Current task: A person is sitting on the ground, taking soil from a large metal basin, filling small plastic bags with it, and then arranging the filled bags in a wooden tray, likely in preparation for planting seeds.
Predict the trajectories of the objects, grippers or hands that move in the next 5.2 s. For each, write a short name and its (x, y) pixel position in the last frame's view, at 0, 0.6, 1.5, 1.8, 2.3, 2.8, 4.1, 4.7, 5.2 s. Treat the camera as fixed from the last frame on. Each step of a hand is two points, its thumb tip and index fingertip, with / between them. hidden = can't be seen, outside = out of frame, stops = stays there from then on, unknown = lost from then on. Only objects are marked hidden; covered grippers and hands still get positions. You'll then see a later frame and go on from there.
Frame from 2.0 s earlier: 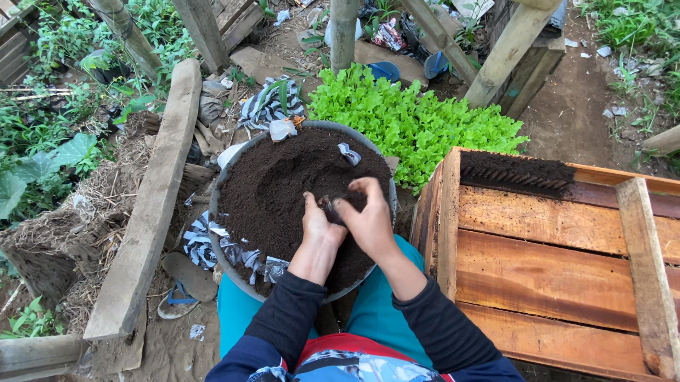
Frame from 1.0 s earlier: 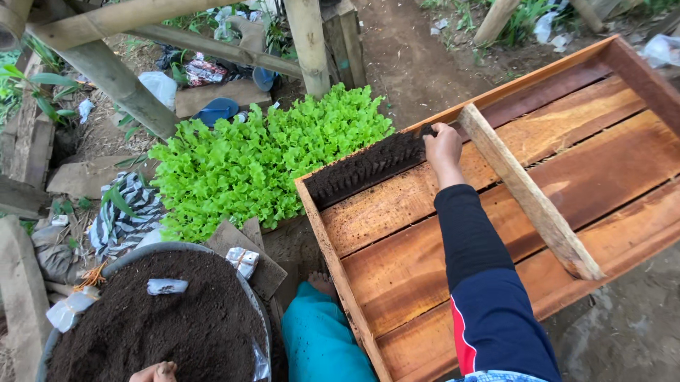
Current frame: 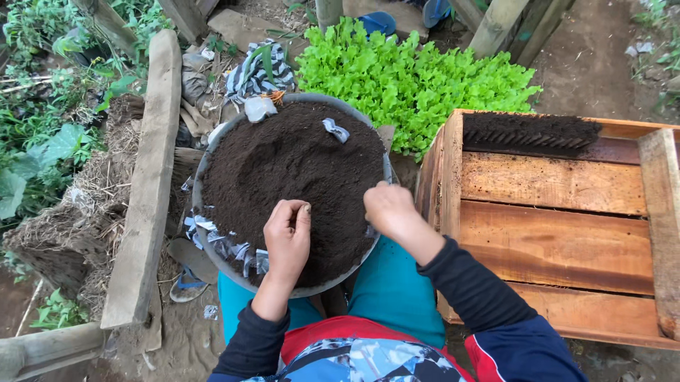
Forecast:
small plastic seedling bag: (372, 228) (344, 202) (328, 206) (325, 208) (299, 195) (305, 204) (309, 198) (323, 198) (323, 192)
left hand: (304, 204)/(308, 207) (337, 203)/(336, 196) (333, 202)/(334, 212) (323, 201)/(329, 203) (286, 194)/(289, 184) (297, 193)/(301, 177) (293, 169)/(310, 186) (288, 180)/(317, 185) (293, 177)/(322, 175)
right hand: (370, 206)/(377, 205) (354, 185)/(354, 186) (336, 209)/(336, 202) (330, 225)/(332, 201) (323, 171)/(337, 153) (322, 144)/(323, 133) (339, 216)/(348, 203) (331, 151)/(340, 137) (325, 183)/(339, 164)

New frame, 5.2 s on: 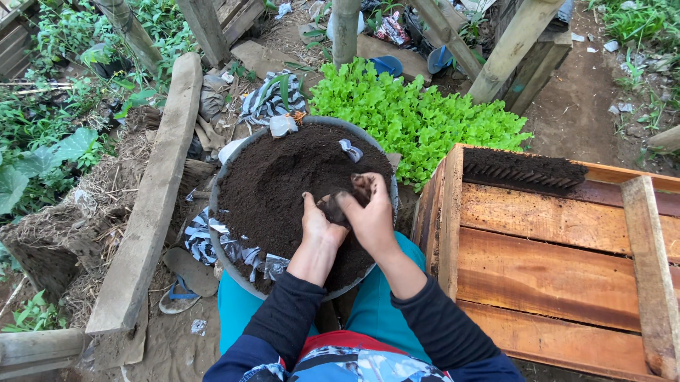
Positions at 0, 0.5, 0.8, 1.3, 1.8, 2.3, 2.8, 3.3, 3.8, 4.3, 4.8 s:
small plastic seedling bag: (333, 208) (502, 168) (616, 186) (587, 181) stops
small plastic seedling bag: hidden hidden hidden hidden hidden (354, 170) (342, 210) (329, 205) (336, 225) (298, 205) (320, 220)
left hand: (306, 191)/(333, 192) (333, 192)/(339, 196) (308, 205)/(308, 209) (344, 198)/(349, 201) (317, 206)/(312, 210) (327, 198)/(329, 194) (341, 209)/(339, 220) (321, 206)/(327, 209) (337, 224)/(335, 209) (284, 205)/(287, 196) (314, 213)/(319, 209)
right hand: (339, 196)/(354, 181) (503, 173)/(517, 167) (609, 184)/(619, 186) (591, 178)/(593, 178) (387, 142)/(383, 140) (367, 161)/(366, 161) (354, 206)/(352, 197) (365, 209)/(372, 200) (346, 221)/(342, 217) (326, 219)/(321, 207) (331, 167)/(335, 153)

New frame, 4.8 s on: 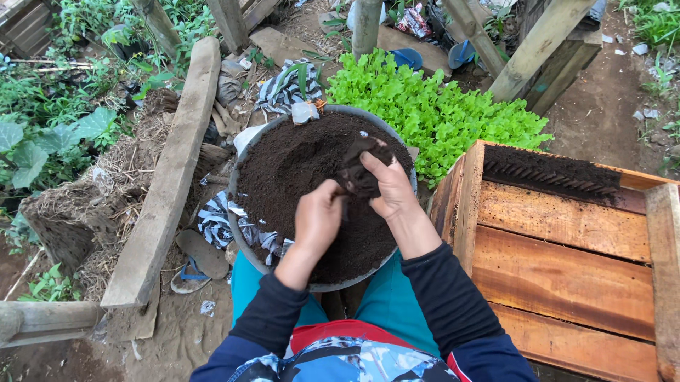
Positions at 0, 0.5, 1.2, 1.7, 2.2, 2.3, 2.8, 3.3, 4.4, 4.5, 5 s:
small plastic seedling bag: (343, 205) (354, 200) (340, 198) (334, 197) (348, 201) (346, 202) (447, 169) (652, 193) (622, 182) stops
small plastic seedling bag: (404, 185) (404, 185) (404, 185) (404, 185) (404, 185) (404, 185) (404, 185) (404, 185) (410, 175) (403, 177) (359, 191)
left hand: (338, 197)/(343, 194) (357, 205)/(362, 199) (326, 173)/(340, 187) (312, 172)/(331, 185) (320, 181)/(346, 183) (320, 177)/(342, 178) (346, 172)/(357, 180) (347, 180)/(343, 186) (354, 194)/(343, 207) (346, 192)/(339, 205) (345, 198)/(344, 182)
right hand: (359, 152)/(362, 139) (369, 178)/(373, 161) (361, 196)/(358, 176) (346, 172)/(352, 154) (353, 167)/(363, 151) (355, 172)/(363, 158) (432, 179)/(440, 165) (647, 191)/(659, 192) (391, 195)/(393, 194) (375, 205)/(379, 202) (365, 189)/(361, 183)

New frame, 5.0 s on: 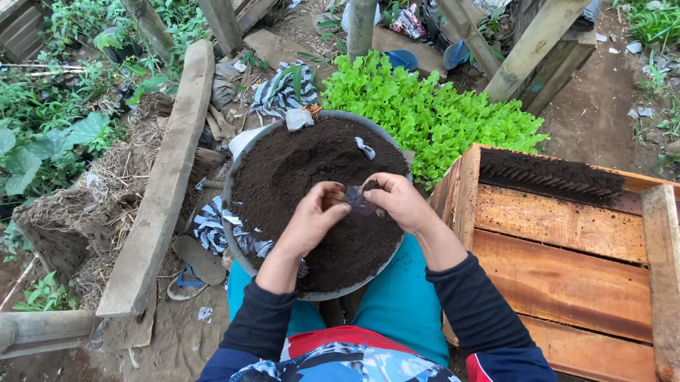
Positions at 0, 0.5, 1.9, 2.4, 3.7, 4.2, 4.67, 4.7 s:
small plastic seedling bag: (359, 198) (349, 205) (342, 214) (325, 205) (356, 211) (334, 201) (336, 204) (337, 206)
left hand: (345, 205)/(344, 189) (348, 202)/(349, 215) (335, 201)/(337, 193) (314, 191)/(323, 185) (347, 204)/(360, 201) (323, 171)/(336, 185) (303, 185)/(331, 194) (304, 186)/(333, 194)
right hand: (365, 196)/(361, 190) (352, 217)/(350, 208) (352, 218)/(352, 214) (343, 217)/(341, 197) (364, 221)/(358, 216) (353, 188)/(359, 173) (357, 157)/(365, 146) (356, 156)/(364, 146)

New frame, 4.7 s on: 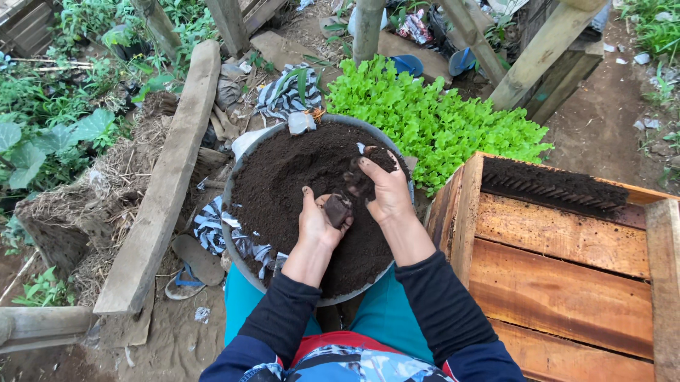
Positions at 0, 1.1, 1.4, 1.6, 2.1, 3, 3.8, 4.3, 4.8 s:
small plastic seedling bag: (337, 210) (324, 203) (336, 207) (339, 203) (539, 164) (652, 190) (631, 204) stops
small plastic seedling bag: hidden hidden hidden hidden hidden hidden (363, 149) (353, 204) (349, 217)
left hand: (305, 189)/(333, 197) (309, 172)/(321, 193) (306, 181)/(329, 191) (309, 175)/(331, 182) (345, 176)/(354, 181) (334, 192)/(323, 178) (354, 216)/(350, 222) (350, 212)/(352, 213) (339, 210)/(345, 214)
right hand: (358, 161)/(367, 151) (342, 227)/(338, 206) (343, 172)/(353, 154) (342, 182)/(357, 163) (518, 172)/(530, 164) (635, 193)/(641, 186) (366, 159)/(371, 157) (373, 193)/(370, 190) (349, 228)/(349, 210)

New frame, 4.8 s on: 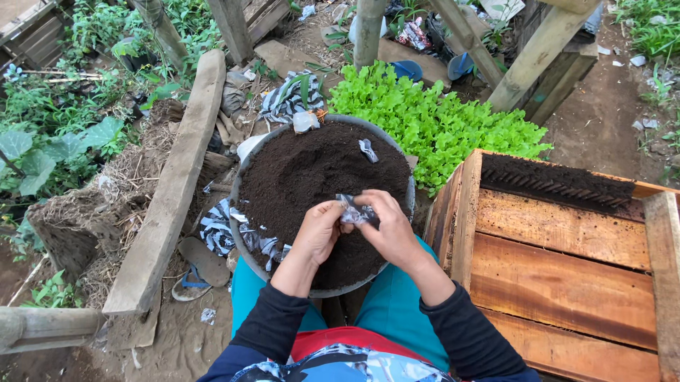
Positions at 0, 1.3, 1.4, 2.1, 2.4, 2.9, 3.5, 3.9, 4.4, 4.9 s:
small plastic seedling bag: (355, 211) (344, 201) (344, 203) (347, 201) (343, 200) (335, 202) (340, 204) (353, 211) (332, 201) (342, 204)
left hand: (346, 205)/(351, 208) (344, 207)/(353, 204) (346, 208)/(355, 208) (347, 205)/(356, 199) (341, 196)/(351, 195) (340, 202)/(347, 192) (348, 204)/(354, 193) (351, 210)/(361, 199) (338, 197)/(346, 192) (351, 209)/(359, 201)
right hand: (356, 220)/(356, 203) (359, 161)/(368, 148) (364, 167)/(371, 151) (356, 214)/(357, 210) (374, 196)/(373, 192) (353, 191)/(353, 178) (366, 187)/(365, 172) (363, 219)/(365, 213) (353, 212)/(354, 195) (367, 187)/(362, 173)

